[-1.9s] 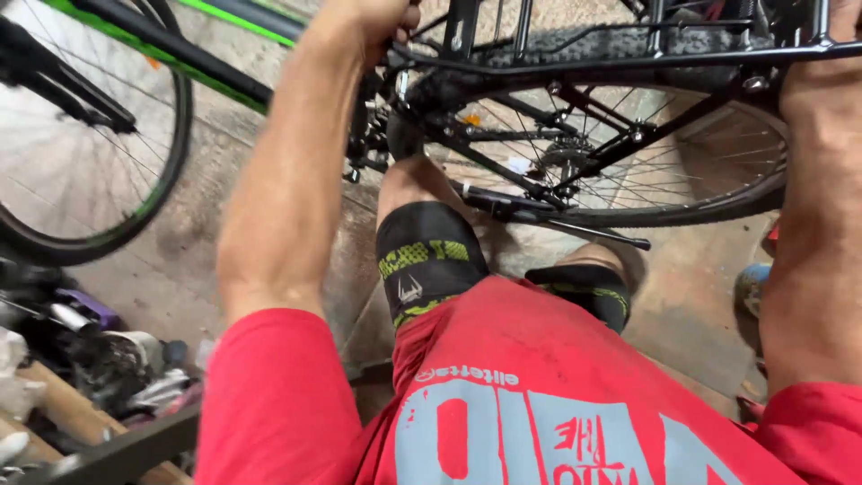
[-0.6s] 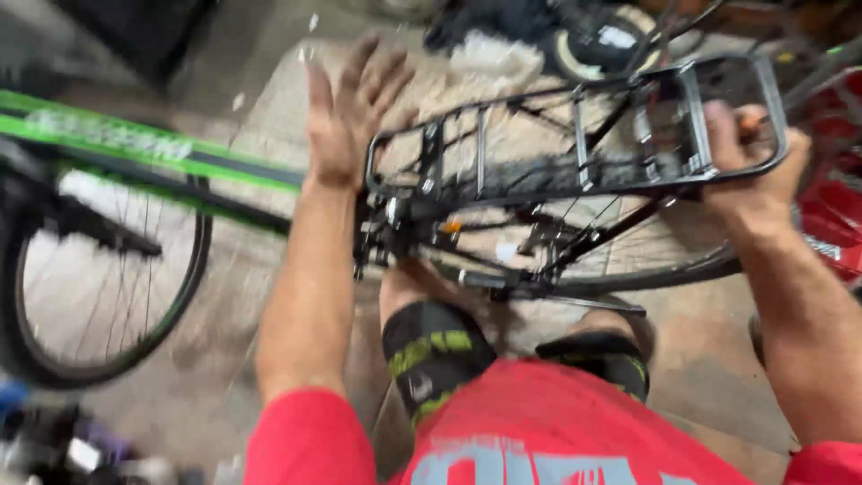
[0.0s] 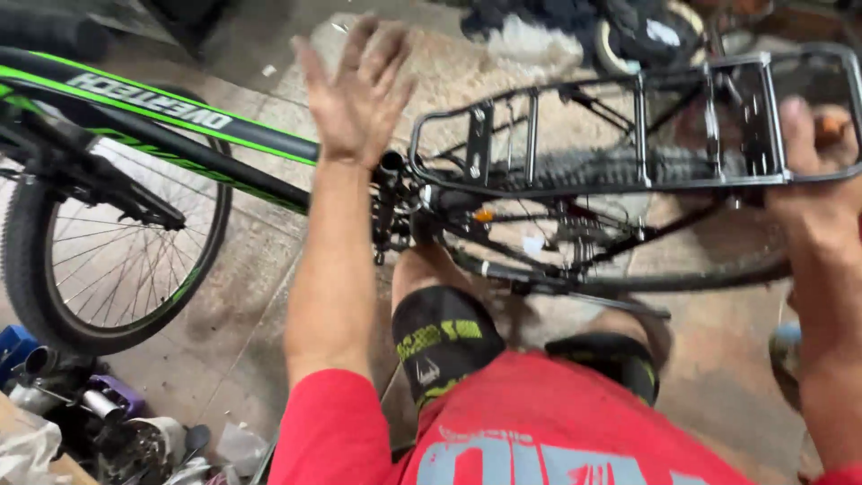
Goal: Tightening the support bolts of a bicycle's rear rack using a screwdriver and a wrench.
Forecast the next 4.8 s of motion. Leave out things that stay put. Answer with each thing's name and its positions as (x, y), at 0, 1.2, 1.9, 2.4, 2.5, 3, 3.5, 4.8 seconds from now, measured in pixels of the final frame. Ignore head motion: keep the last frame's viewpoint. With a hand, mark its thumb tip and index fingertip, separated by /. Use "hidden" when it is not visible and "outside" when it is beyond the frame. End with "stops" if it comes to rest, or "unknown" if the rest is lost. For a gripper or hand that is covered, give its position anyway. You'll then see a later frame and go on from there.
black and green bicycle: (384, 202) (396, 198) (415, 196) (412, 205) (408, 201) (397, 195) (391, 183) (411, 176)
black metal rear rack: (640, 128) (620, 134) (624, 128) (623, 131) (623, 130) (652, 124) (647, 139) hidden
orange-handled screwdriver: (828, 124) (762, 123) (832, 128) (840, 141) (838, 147) (857, 179) outside hidden
left hand: (296, 48)/(374, 16) (473, 96)/(475, 109) (416, 53)/(444, 76) (453, 88)/(460, 110) (441, 89)/(448, 95) (437, 130)/(441, 91) (465, 197)/(470, 129) (505, 163)/(497, 140)
right hand: (799, 105)/(806, 130) (750, 113)/(746, 137) (805, 102)/(790, 133) (811, 114)/(790, 130) (811, 121)/(793, 139) outside (847, 183)/(806, 184) unknown

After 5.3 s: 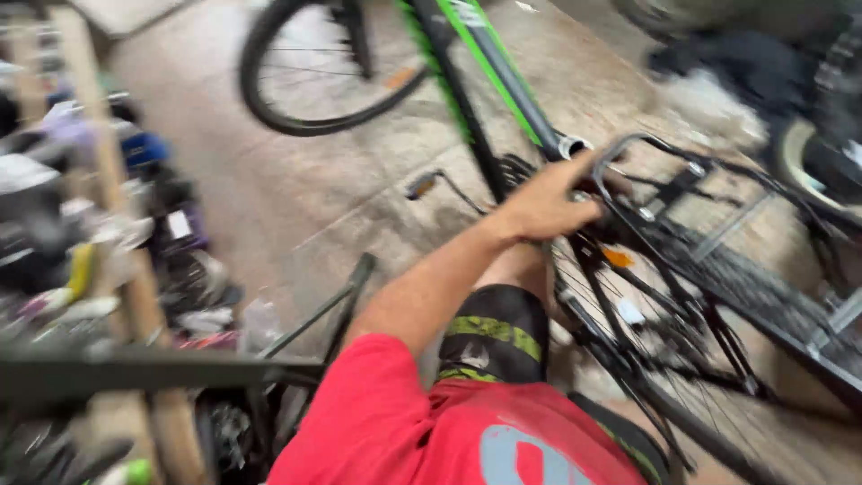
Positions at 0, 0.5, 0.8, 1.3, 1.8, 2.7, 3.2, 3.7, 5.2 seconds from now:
black and green bicycle: (552, 162) (557, 175) (532, 186) (572, 196) (566, 196) (545, 204) (546, 213) (528, 208) (526, 200)
black metal rear rack: hidden (853, 246) outside (842, 291) (803, 295) (791, 283) (832, 307) (781, 276) (777, 255)
left hand: (602, 205)/(628, 150) (506, 139)/(520, 130) (583, 122)/(592, 119) (608, 42)/(694, 58) (655, 41)/(731, 54) (632, 42)/(709, 62) (637, 48)/(699, 59) (611, 44)/(684, 63) (599, 32)/(676, 65)

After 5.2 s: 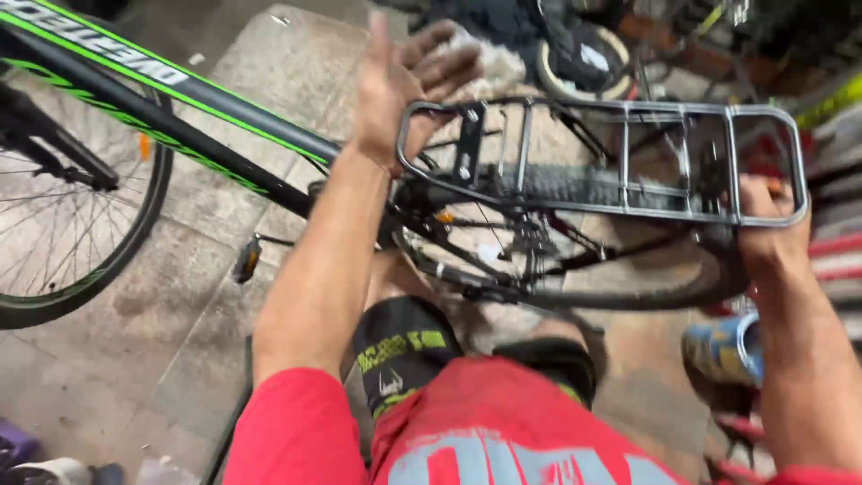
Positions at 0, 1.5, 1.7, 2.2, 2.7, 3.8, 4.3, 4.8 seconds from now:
black and green bicycle: (388, 202) (368, 182) (401, 199) (387, 183) (401, 178) (366, 197) (349, 191) (371, 175)
black metal rear rack: (606, 159) (603, 157) (616, 166) (630, 151) (623, 135) (617, 129) (599, 138) (637, 149)
orange-handled screwdriver: (774, 187) (767, 190) (775, 197) (786, 190) (780, 178) (809, 174) (753, 98) hidden
left hand: (369, 21)/(453, 28) (319, 17)/(406, 10) (383, 13)/(471, 10) (301, 21)/(384, 0) (385, 22)/(457, 30) (373, 152)/(398, 138) (339, 144)/(350, 114) (300, 163)/(305, 149)
right hand: (740, 187)/(744, 204) (733, 179)/(722, 203) (742, 175)/(725, 196) (752, 185)/(751, 206) (748, 172)/(754, 186) (827, 166)/(815, 153) (725, 96)/(696, 81) (818, 160)/(791, 169)

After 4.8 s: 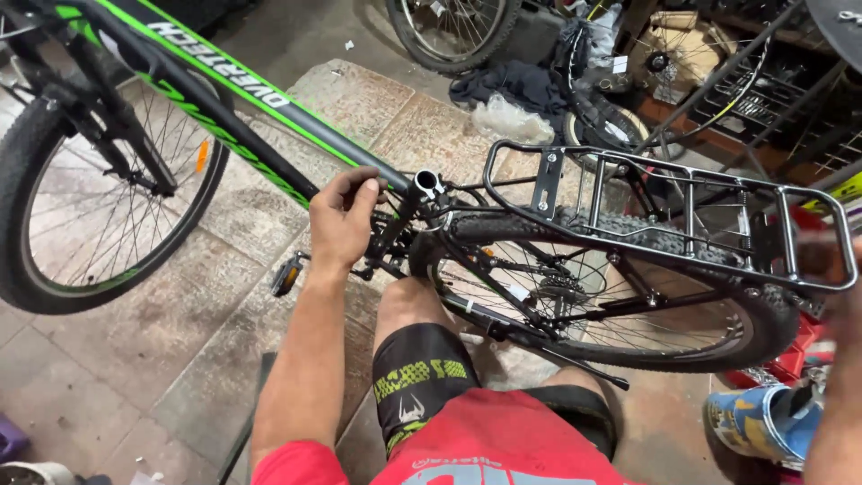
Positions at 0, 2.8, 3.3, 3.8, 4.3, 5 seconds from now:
black and green bicycle: (411, 209) (424, 205) (393, 204) (400, 208) (403, 205) (392, 222)
black metal rear rack: (667, 209) (572, 246) (649, 198) (650, 192) (648, 199) (615, 218)
orange-handled screwdriver: hidden (783, 308) (823, 275) (784, 277) (808, 275) (786, 220)
small reddish wrench: hidden hidden (480, 249) (515, 258) (495, 247) (482, 272)
right hand: (838, 234)/(812, 240) (762, 297)/(745, 286) (792, 269)/(783, 259) (796, 272)/(783, 266) (826, 273)/(822, 261) (746, 211)/(722, 191)

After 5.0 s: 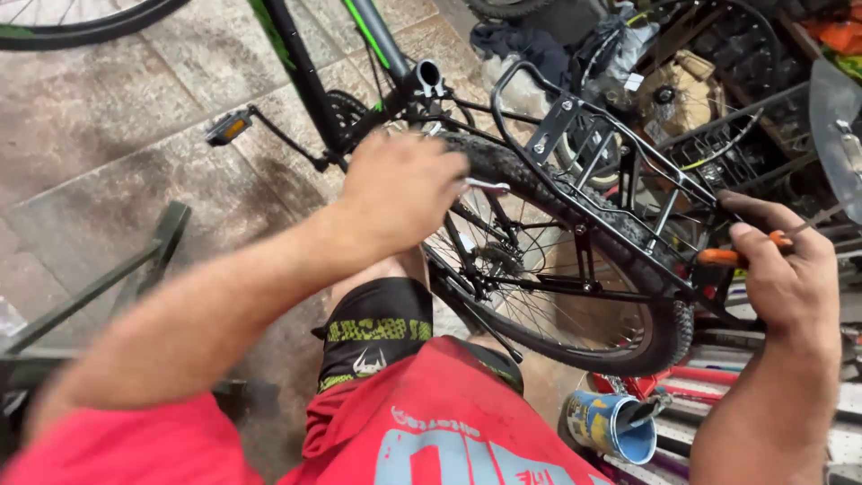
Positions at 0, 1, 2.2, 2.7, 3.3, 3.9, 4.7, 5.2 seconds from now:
black and green bicycle: (397, 105) (399, 109) (389, 109) (396, 101) (396, 104) (396, 105) (386, 103) (407, 88)
black metal rear rack: (633, 182) (628, 167) (584, 152) (601, 148) (593, 149) (592, 144) (603, 146) (637, 153)
orange-handled screwdriver: (768, 242) (776, 246) (632, 218) (627, 207) (629, 210) (630, 214) (615, 213) (625, 206)
small reddish wrench: (482, 186) (525, 193) (522, 196) (520, 191) (517, 186) (519, 184) (491, 166) (463, 157)
left hand: (463, 182)/(461, 183) (520, 209)/(531, 215) (516, 204)/(533, 216) (477, 143)/(467, 153) (511, 198)/(525, 217) (507, 192)/(518, 229) (496, 174)/(453, 162) (468, 160)/(432, 156)
right hand: (739, 224)/(726, 199) (740, 234)/(725, 211) (601, 219)/(584, 192) (599, 218)/(587, 185) (603, 227)/(586, 192) (603, 231)/(587, 196) (589, 228)/(573, 196) (598, 217)/(577, 184)

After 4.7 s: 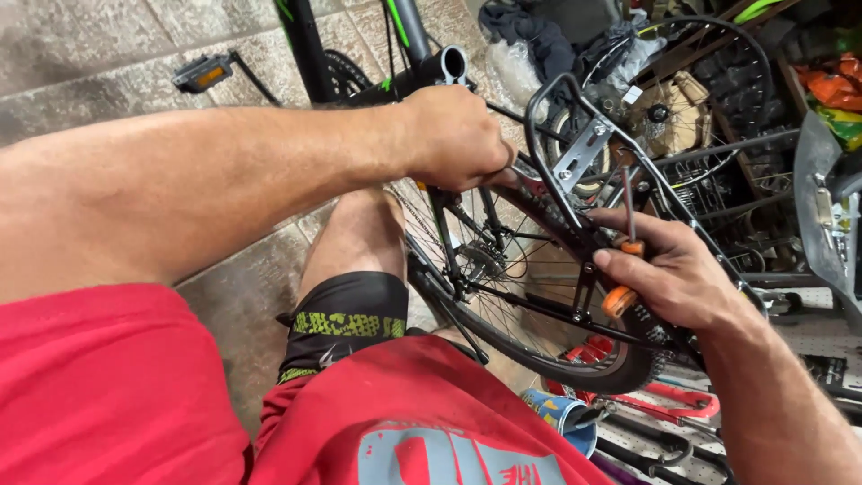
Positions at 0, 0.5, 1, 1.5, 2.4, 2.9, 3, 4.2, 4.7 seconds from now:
black and green bicycle: (404, 84) (432, 72) outside outside (522, 82) (539, 73) (573, 66) (435, 74) (444, 95)
black metal rear rack: (640, 182) (658, 199) (664, 229) (623, 218) (665, 240) stops
orange-handled screwdriver: (630, 249) (642, 244) (635, 239) (715, 284) (447, 131) (451, 115) (410, 129) (379, 129) (423, 167)
small reddish wrench: (509, 175) (483, 162) (532, 71) (506, 66) (544, 60) (565, 60) (568, 60) (548, 67) (520, 119)
left hand: (514, 186)/(468, 163) (490, 167)/(448, 154) (538, 97)/(523, 95) (515, 92)/(483, 99) (551, 70)/(536, 85) (575, 54)/(550, 72) (578, 56)/(553, 78) (564, 58)/(526, 73) (529, 111)/(512, 131)
right hand: (602, 260)/(588, 222) (612, 250)/(595, 210) (624, 234)/(619, 218) (709, 267)/(715, 249) (475, 80)/(465, 109) (485, 77)/(468, 100) (441, 120)/(427, 130) (410, 117)/(374, 124) (450, 178)/(404, 146)

